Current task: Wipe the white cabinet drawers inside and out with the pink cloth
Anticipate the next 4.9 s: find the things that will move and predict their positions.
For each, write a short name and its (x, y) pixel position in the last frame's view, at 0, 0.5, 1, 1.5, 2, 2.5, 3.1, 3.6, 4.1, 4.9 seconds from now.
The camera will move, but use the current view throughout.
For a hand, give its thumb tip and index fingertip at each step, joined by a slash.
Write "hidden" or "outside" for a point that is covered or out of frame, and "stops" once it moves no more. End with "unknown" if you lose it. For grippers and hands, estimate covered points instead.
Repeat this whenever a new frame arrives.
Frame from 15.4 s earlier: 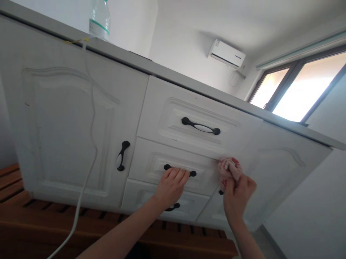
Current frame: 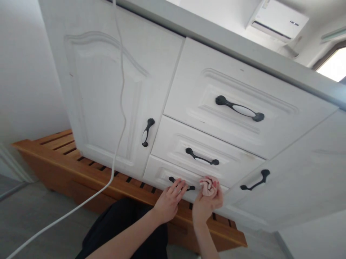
pink patterned cloth: (210, 189) (140, 163) (170, 183) (205, 207) (154, 165) (153, 175) (142, 181) (162, 192) (204, 203) outside
left hand: (174, 202)/(188, 185) (145, 220)/(147, 206) (145, 219)/(148, 207) (146, 219)/(149, 207) (143, 219)/(147, 207) (142, 217)/(146, 206) (141, 218)/(145, 207) (142, 218)/(146, 207) (144, 220)/(147, 209) (164, 247)/(168, 229)
right hand: (203, 187)/(217, 181) (141, 165)/(138, 153) (170, 180)/(167, 176) (214, 211)/(202, 196) (150, 168)/(145, 159) (152, 175)/(150, 172) (139, 181)/(137, 179) (162, 194)/(157, 193) (205, 205)/(198, 205) outside/(215, 253)

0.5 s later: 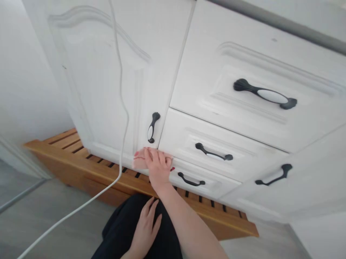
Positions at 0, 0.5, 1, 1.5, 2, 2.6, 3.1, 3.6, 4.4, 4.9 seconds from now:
pink patterned cloth: (147, 160) (179, 179) (217, 202) (162, 161) (162, 172) (151, 178) (171, 187) (215, 197) outside outside
left hand: (157, 215)/(157, 201) (157, 214)/(158, 202) (158, 214)/(159, 202) (155, 213)/(158, 202) (154, 212)/(157, 201) (153, 213)/(156, 202) (154, 212)/(157, 202) (156, 214)/(158, 203) (178, 241)/(181, 224) outside/(211, 241)
right hand: (148, 162)/(145, 150) (180, 176)/(176, 172) (226, 205)/(213, 191) (158, 164)/(152, 156) (160, 172)/(158, 169) (148, 178)/(146, 175) (172, 189)/(167, 188) (217, 200)/(209, 200) outside/(229, 246) outside/(221, 247)

